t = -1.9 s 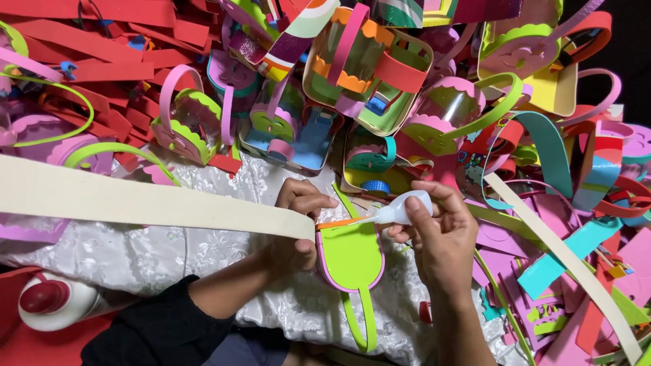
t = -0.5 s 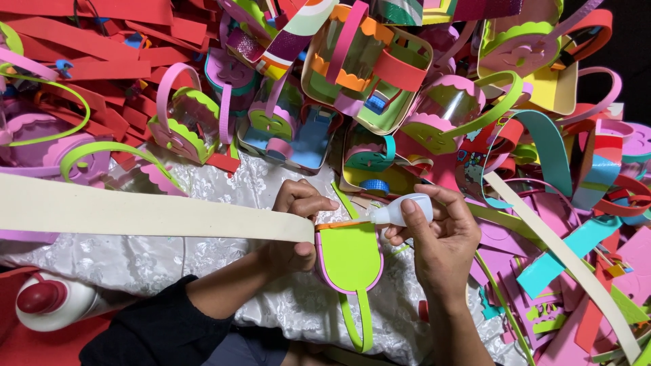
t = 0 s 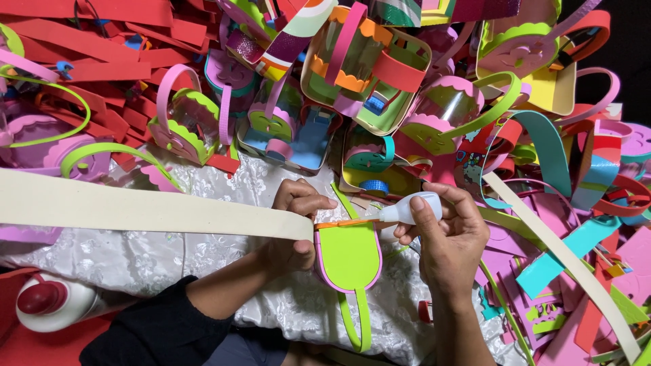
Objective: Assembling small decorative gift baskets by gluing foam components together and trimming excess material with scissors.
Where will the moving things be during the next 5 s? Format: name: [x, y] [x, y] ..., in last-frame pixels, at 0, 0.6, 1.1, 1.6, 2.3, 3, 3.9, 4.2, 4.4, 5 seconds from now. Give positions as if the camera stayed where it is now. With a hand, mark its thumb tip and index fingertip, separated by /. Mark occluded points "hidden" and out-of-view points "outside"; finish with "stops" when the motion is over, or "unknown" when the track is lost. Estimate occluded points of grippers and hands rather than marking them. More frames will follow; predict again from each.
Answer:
small white glue bottle: [414, 209] [418, 208] [424, 207] [429, 206] [436, 205] [442, 205] [451, 205] [456, 205] [459, 205] [467, 206]
left hand: [298, 258]/[333, 211] [297, 255]/[331, 209] [296, 255]/[331, 207] [294, 253]/[331, 206] [296, 251]/[331, 206] [294, 251]/[332, 207] [293, 247]/[332, 206] [299, 242]/[327, 201] stops
right hand: [417, 201]/[427, 184] [423, 197]/[433, 183] [430, 197]/[439, 182] [434, 195]/[443, 182] [443, 195]/[451, 181] [449, 194]/[457, 181] [459, 193]/[468, 179] [466, 192]/[471, 188] [469, 192]/[474, 187] [476, 192]/[482, 189]

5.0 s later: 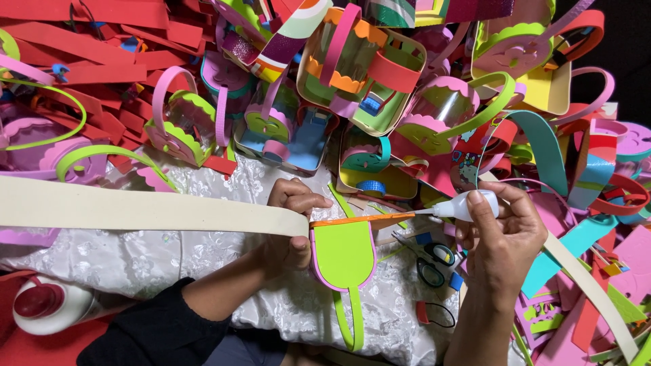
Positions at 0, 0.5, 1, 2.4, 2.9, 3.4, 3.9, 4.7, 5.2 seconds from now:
small white glue bottle: [466, 206] [476, 207] [485, 206] hidden hidden hidden hidden hidden hidden
foam basket with orange base: [343, 251] [343, 249] [343, 251] [352, 245] [378, 259] [363, 278] [339, 234] [339, 240] [336, 242]
long foam strip, cream with printed side: [155, 211] [155, 211] [153, 208] [164, 293] [530, 273] [518, 279] [507, 260] [500, 277] [499, 253]
left hand: [297, 244]/[325, 201] [296, 242]/[326, 200] [296, 242]/[326, 200] [344, 234]/[340, 180] [324, 216]/[352, 168] [375, 231]/[382, 232] [329, 186]/[335, 185] [330, 189]/[336, 189] [334, 193]/[338, 189]
right hand: [474, 192]/[481, 189] [484, 193]/[492, 188] [493, 193]/[499, 189] [386, 239]/[387, 231] [402, 271]/[393, 270] [412, 319]/[404, 314] [379, 264]/[375, 255] [371, 263]/[368, 256] [363, 264]/[364, 260]

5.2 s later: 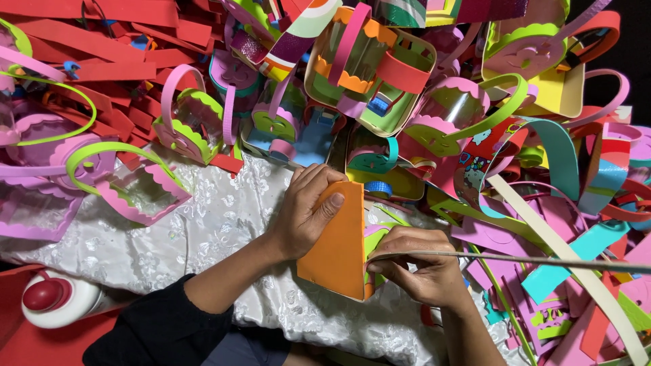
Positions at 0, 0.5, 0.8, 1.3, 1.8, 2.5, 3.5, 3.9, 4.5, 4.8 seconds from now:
foam basket with orange base: [342, 243] [341, 245] [341, 243] [342, 243] [340, 245] [342, 246] [347, 253] [350, 251] [349, 258] [350, 258]
long foam strip, cream with printed side: [509, 258] [489, 122] [470, 120] [509, 187] [408, 112] [385, 121] [374, 129] [370, 129] [369, 135] [369, 135]
left hand: [340, 194]/[344, 190] [343, 196]/[346, 190] [340, 193]/[345, 187] [341, 194]/[345, 189] [342, 197]/[346, 189] [344, 200]/[348, 192] [353, 214]/[355, 205] [352, 210]/[353, 203] [359, 220]/[355, 211] [359, 219]/[355, 211]
right hand: [369, 266]/[369, 262] [367, 264]/[373, 257] [370, 260]/[375, 254] [368, 257]/[371, 250] [367, 253]/[389, 256] [370, 243]/[373, 244] [379, 220]/[381, 234] [382, 217]/[380, 233] [379, 224]/[379, 223] [382, 217]/[382, 226]

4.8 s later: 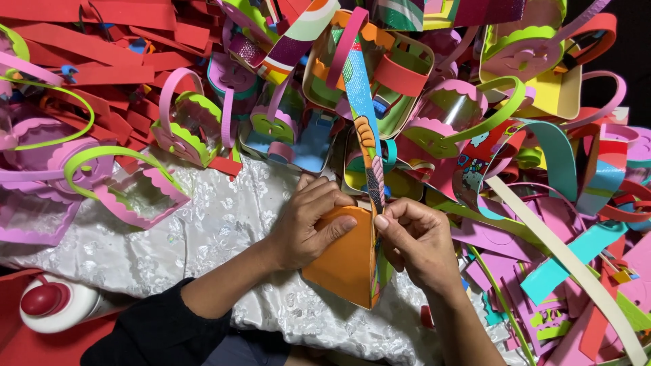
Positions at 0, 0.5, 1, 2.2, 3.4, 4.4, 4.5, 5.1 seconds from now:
small white glue bottle: hidden hidden hidden [397, 243] [419, 219] [417, 220] [420, 220] [425, 220]
foam basket with orange base: [348, 259] [350, 261] [353, 248] [347, 193] [351, 205] stops
long foam strip, cream with printed side: [366, 136] [348, 156] [392, 137] [464, 93] [478, 126] stops
left hand: [356, 220]/[352, 212] [360, 229]/[354, 220] [357, 262]/[350, 198] [345, 217]/[341, 218] [356, 248]/[341, 244] [362, 248]/[338, 252] stops
right hand: [380, 218]/[380, 227] [380, 209]/[380, 232] [379, 254]/[385, 222] [383, 228]/[384, 226] [435, 209]/[420, 199] [423, 211]/[418, 199] [427, 210]/[421, 198] [433, 212]/[427, 198]

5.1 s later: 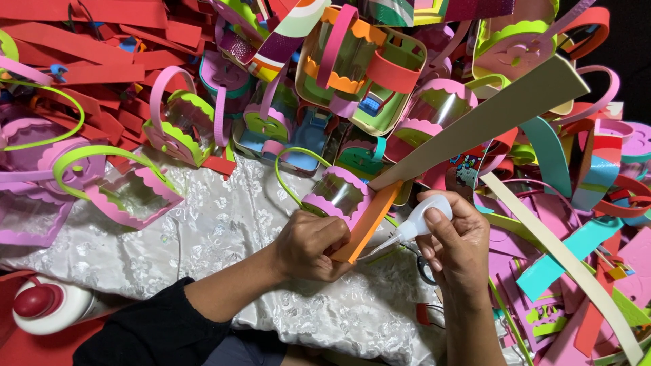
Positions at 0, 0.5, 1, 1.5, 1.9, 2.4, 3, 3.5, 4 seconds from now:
small white glue bottle: [422, 218] [425, 216] [428, 213] [436, 210] [439, 208] [443, 206] [450, 204] [455, 203] [461, 201]
right hand: [430, 210]/[424, 196] [432, 207]/[426, 195] [434, 203]/[429, 193] [443, 202]/[438, 191] [446, 198]/[441, 188] [453, 196]/[447, 187] [457, 196]/[454, 186] [464, 194]/[460, 184] [472, 192]/[468, 184]

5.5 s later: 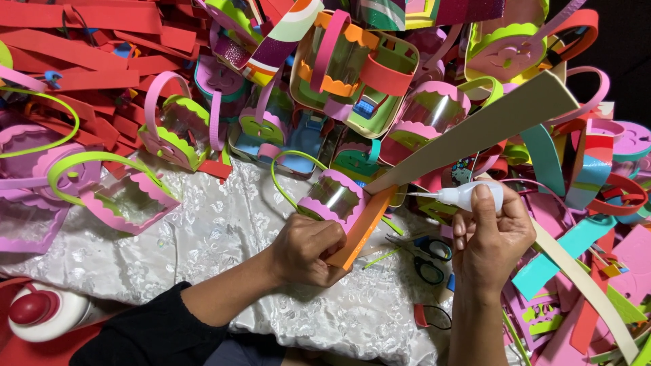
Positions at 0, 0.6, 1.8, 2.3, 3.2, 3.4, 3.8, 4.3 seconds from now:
small white glue bottle: [471, 196] [459, 201] [461, 200] [469, 197] [471, 193] [474, 207] [421, 237] [382, 248]
foam basket with orange base: [344, 209] [342, 210] [342, 209] [342, 209] [342, 208] [341, 201] [324, 184] [309, 209]
long foam strip, cream with printed side: [471, 133] [469, 132] [468, 132] [468, 132] [465, 127] [438, 81] [464, 70] [487, 117]
left hand: [339, 246]/[331, 253] [348, 250]/[330, 255] [347, 248]/[331, 254] [345, 248]/[330, 255] [347, 246]/[330, 253] [338, 229]/[328, 230] [294, 186]/[290, 187] [261, 199]/[265, 191]
right hand: [483, 188]/[477, 185] [471, 194]/[468, 187] [472, 190]/[470, 182] [480, 190]/[479, 183] [484, 186]/[483, 183] [485, 196]/[477, 189] [425, 228]/[415, 221] [382, 244]/[387, 237]

